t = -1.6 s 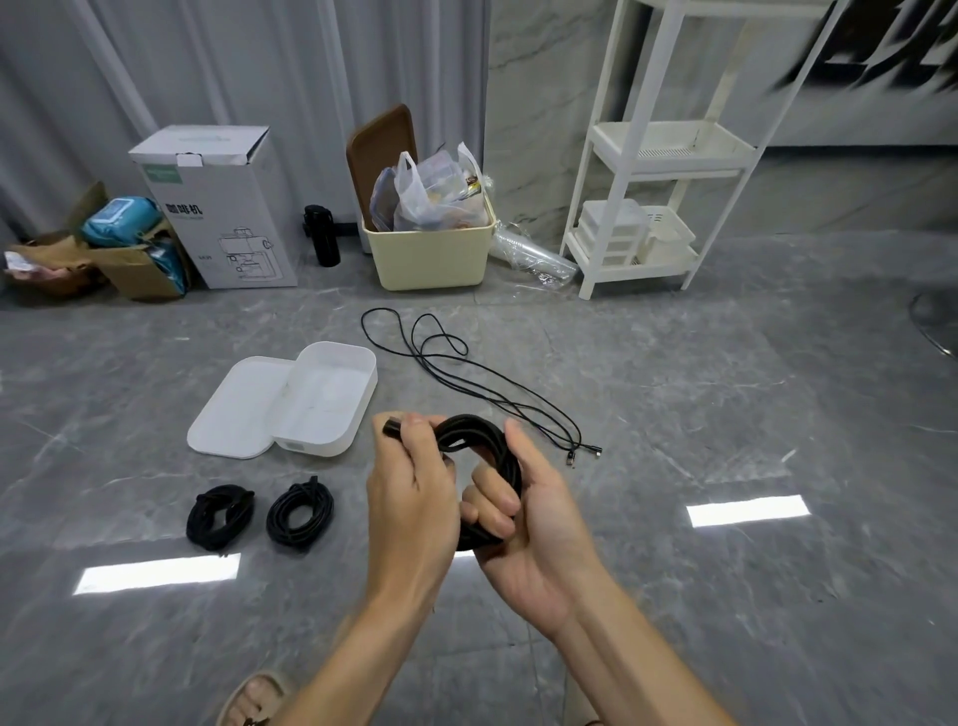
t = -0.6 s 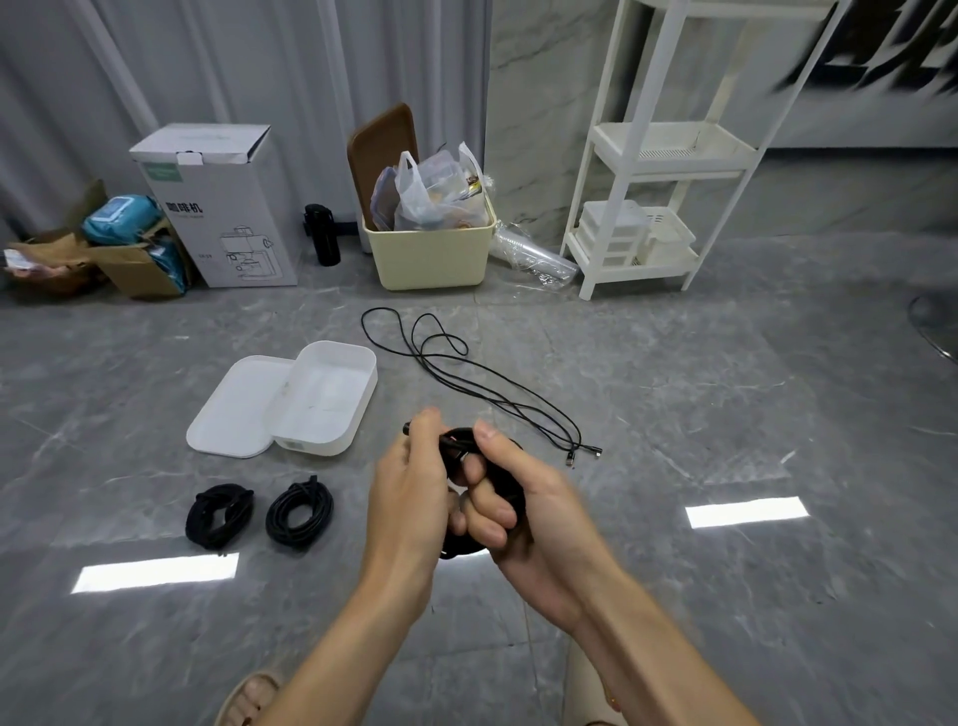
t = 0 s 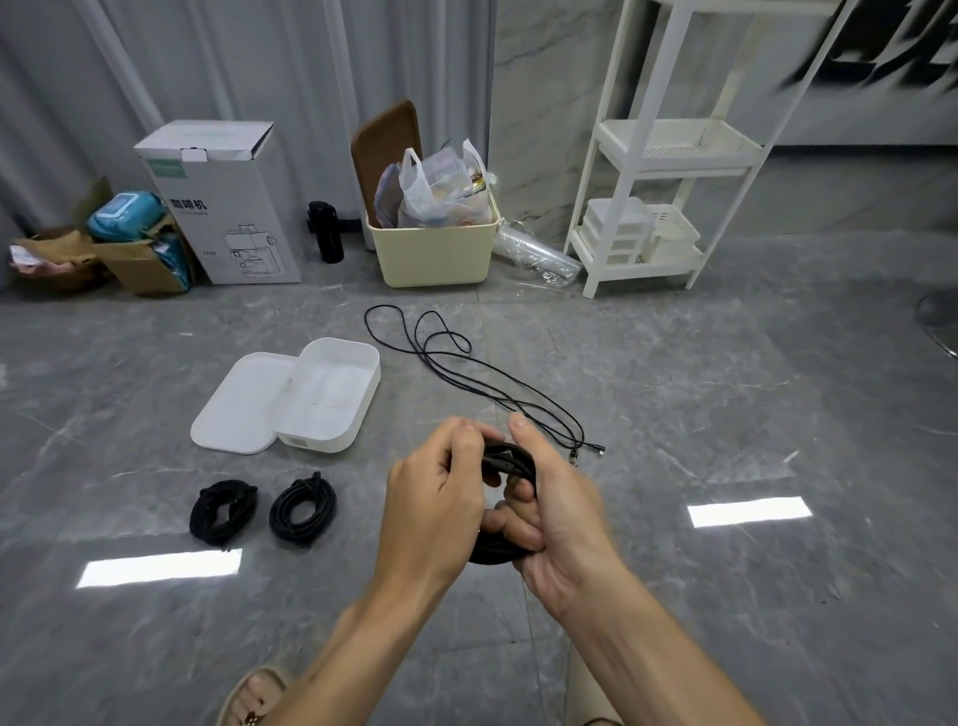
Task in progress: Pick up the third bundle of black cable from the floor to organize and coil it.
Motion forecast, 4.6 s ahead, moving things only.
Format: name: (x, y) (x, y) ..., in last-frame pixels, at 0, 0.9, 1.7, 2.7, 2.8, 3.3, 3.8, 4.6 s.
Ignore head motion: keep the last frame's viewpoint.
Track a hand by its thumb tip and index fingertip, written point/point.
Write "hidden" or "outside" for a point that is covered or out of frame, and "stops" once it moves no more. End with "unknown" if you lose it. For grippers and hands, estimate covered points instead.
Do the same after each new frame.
coiled black cable: (498, 500) (500, 462) (494, 469) (497, 464) (499, 465) (489, 473) (486, 472) (480, 485)
left hand: (467, 429)/(511, 447) (486, 443)/(484, 413) (458, 429)/(490, 429) (480, 432)/(474, 402) (481, 438)/(476, 401) (465, 407)/(470, 415) (439, 412)/(476, 425) (444, 400)/(470, 454)
right hand: (506, 416)/(503, 466) (518, 404)/(541, 450) (484, 428)/(490, 445) (524, 400)/(516, 446) (527, 398)/(517, 446) (504, 410)/(508, 453) (503, 410)/(472, 444) (476, 421)/(488, 445)

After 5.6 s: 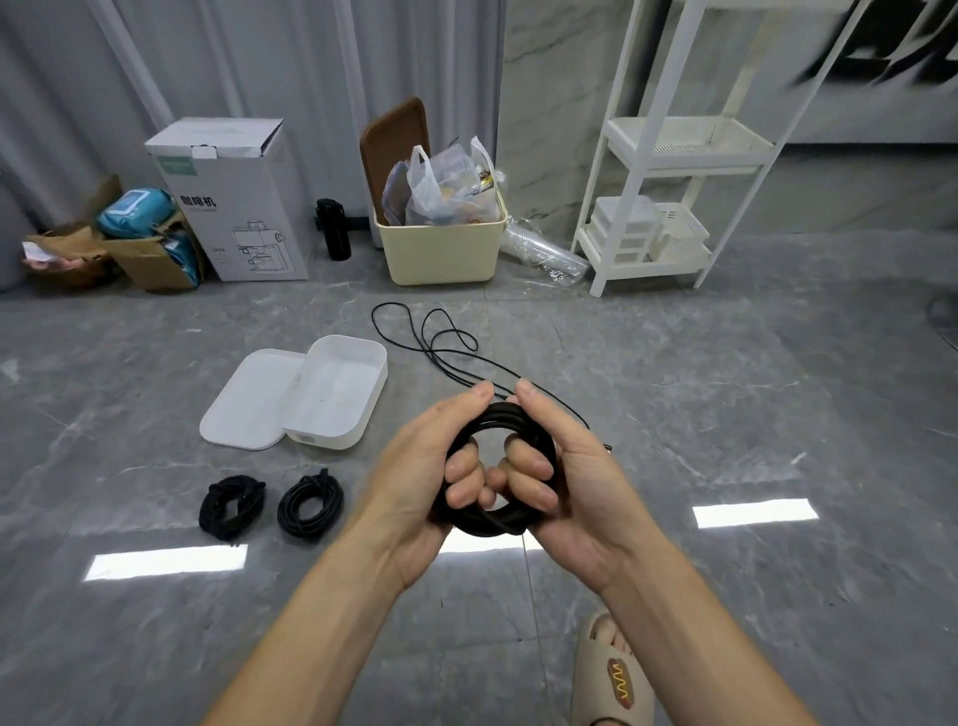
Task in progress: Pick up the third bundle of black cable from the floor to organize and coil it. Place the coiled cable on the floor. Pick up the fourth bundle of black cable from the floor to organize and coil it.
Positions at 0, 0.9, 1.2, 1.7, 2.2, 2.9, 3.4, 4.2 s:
coiled black cable: (498, 469) (497, 480) (497, 471) (500, 537) (331, 527) (162, 560) (207, 575) (215, 582)
left hand: (494, 385)/(491, 426) (481, 389)/(468, 445) (469, 392)/(494, 412) (522, 602)/(539, 422) (354, 590)/(361, 445) (203, 572)/(159, 521) (237, 582)/(200, 549) (253, 522)/(213, 484)
right hand: (514, 382)/(499, 407) (501, 395)/(489, 434) (506, 382)/(489, 427) (511, 417)/(485, 473) (336, 447)/(302, 489) (206, 556)/(216, 509) (238, 572)/(243, 529) (289, 510)/(298, 468)

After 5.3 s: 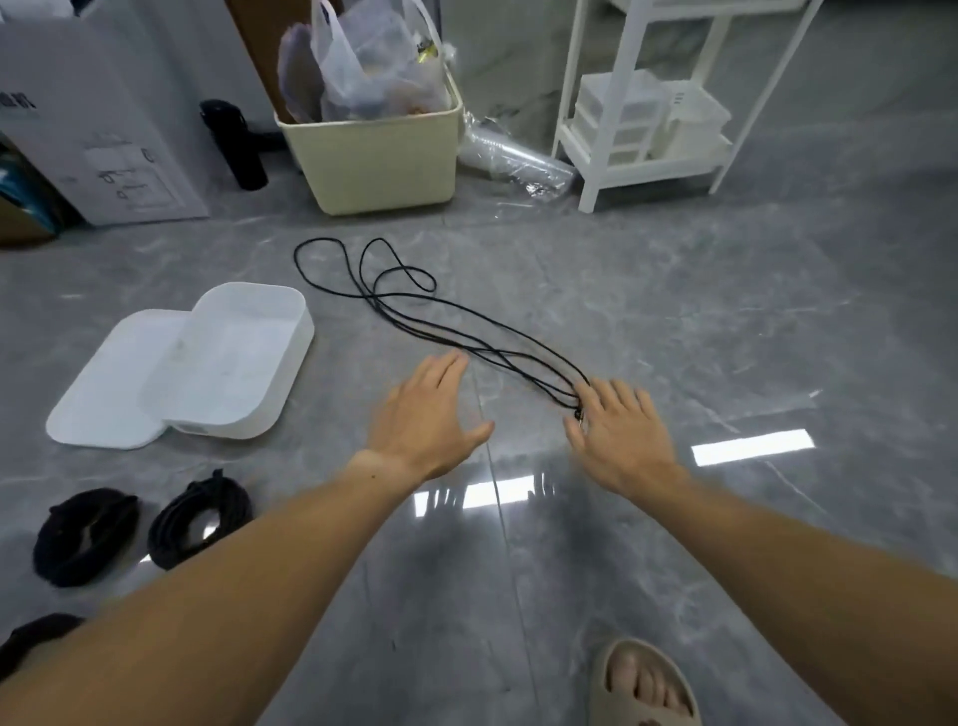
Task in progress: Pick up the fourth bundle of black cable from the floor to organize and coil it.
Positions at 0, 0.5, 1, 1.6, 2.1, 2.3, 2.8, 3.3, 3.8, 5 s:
long black USB cable: (449, 322) (452, 329) (440, 343) (456, 262) hidden hidden hidden hidden hidden hidden
left hand: (493, 415)/(460, 344) (500, 431)/(476, 379) (497, 435)/(482, 380) outside unknown
right hand: (569, 414)/(578, 380) (573, 410)/(581, 386) (548, 428)/(544, 433) outside unknown

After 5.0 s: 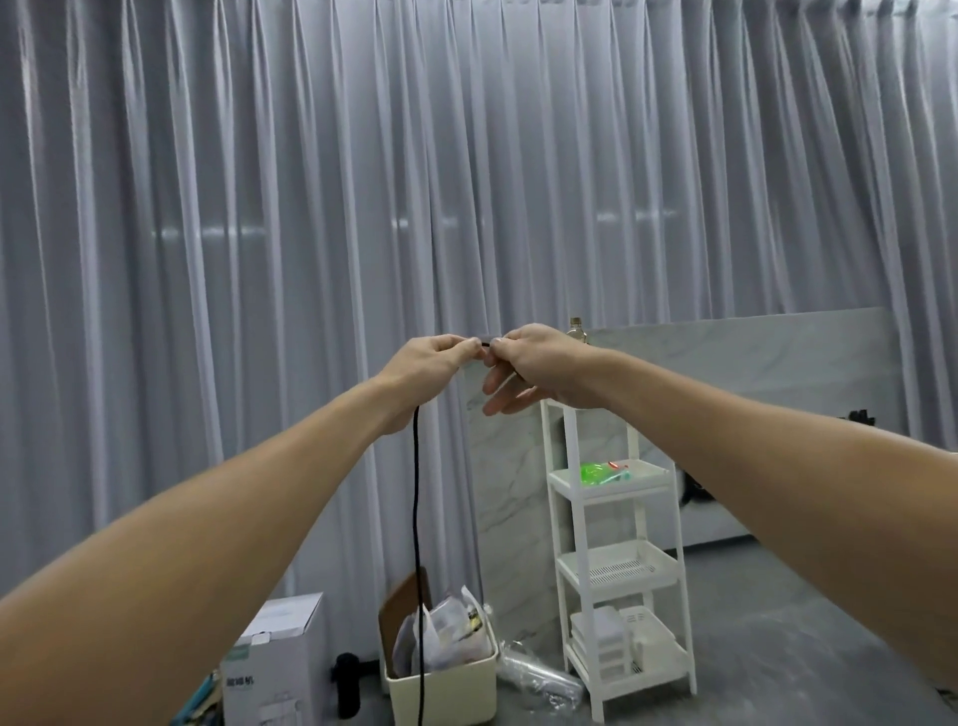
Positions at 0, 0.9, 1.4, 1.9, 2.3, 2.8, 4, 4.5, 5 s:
long black USB cable: (416, 494) (499, 532) (465, 562) (487, 685) outside outside outside outside outside
left hand: (478, 337)/(491, 354) (505, 396)/(530, 386) (501, 420)/(521, 429) (494, 525)/(520, 513) (455, 627)/(484, 599) outside outside outside outside
right hand: (495, 343)/(486, 367) (497, 351)/(464, 365) (491, 370)/(454, 380) (468, 495)/(438, 494) (470, 618)/(443, 609) outside outside outside outside

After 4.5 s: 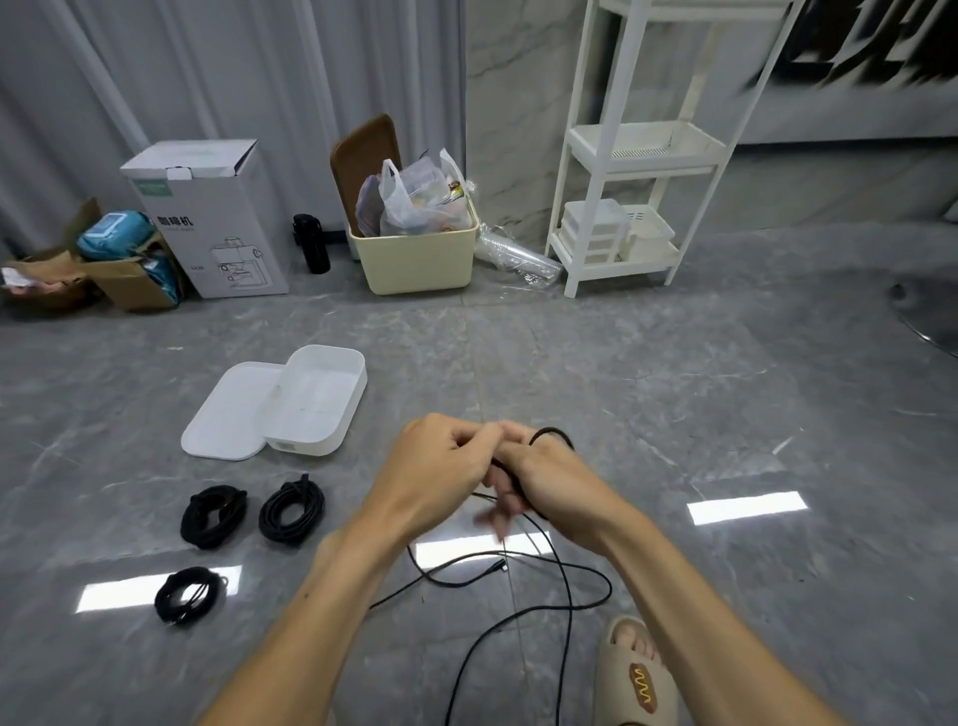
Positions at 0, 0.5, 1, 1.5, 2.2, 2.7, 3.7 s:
long black USB cable: (509, 569) (491, 549) (505, 551) (511, 542) (510, 544) (507, 517) (523, 539)
left hand: (487, 431)/(487, 490) (518, 442)/(507, 453) (491, 429)/(529, 447) (471, 407)/(554, 491) (481, 415)/(480, 491) (479, 389)/(485, 441) (480, 418)/(576, 507)
right hand: (494, 456)/(461, 460) (475, 396)/(413, 513) (477, 411)/(433, 362) (530, 385)/(529, 321) (486, 454)/(466, 476) (475, 401)/(394, 517) (516, 428)/(525, 336)

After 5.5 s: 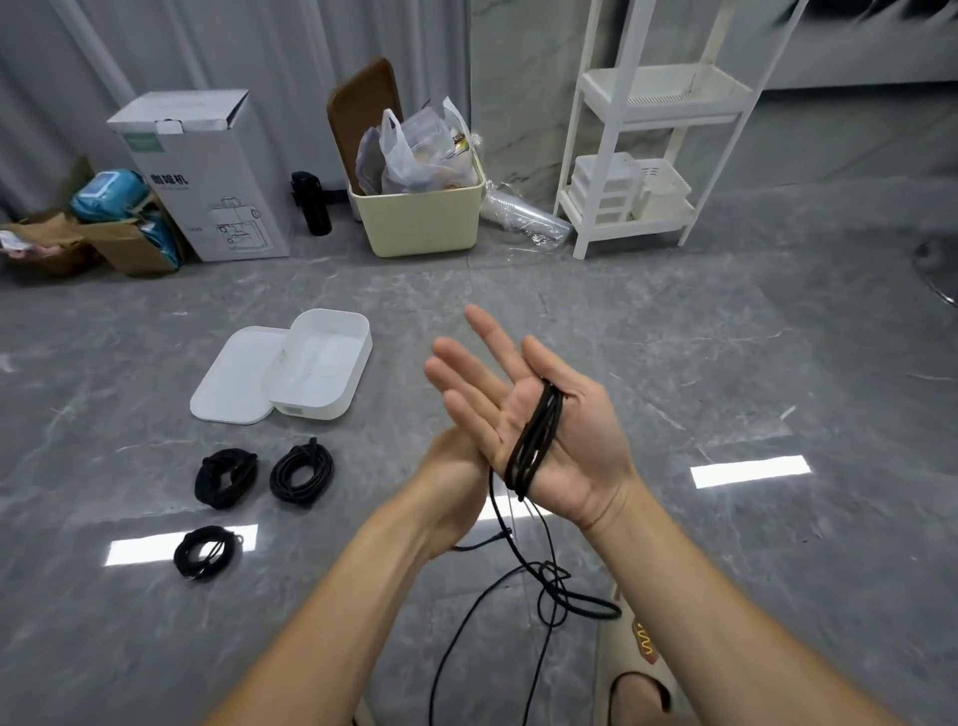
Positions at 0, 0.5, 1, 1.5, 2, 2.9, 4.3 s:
long black USB cable: (525, 482) (558, 455) (572, 443) (525, 480) (480, 497) (556, 444) (568, 423)
right hand: (506, 347)/(443, 328) (580, 309)/(544, 289) (561, 308)/(592, 264) (509, 388)/(495, 387) (481, 406)/(487, 476) (507, 390)/(424, 380) (531, 354)/(462, 310)

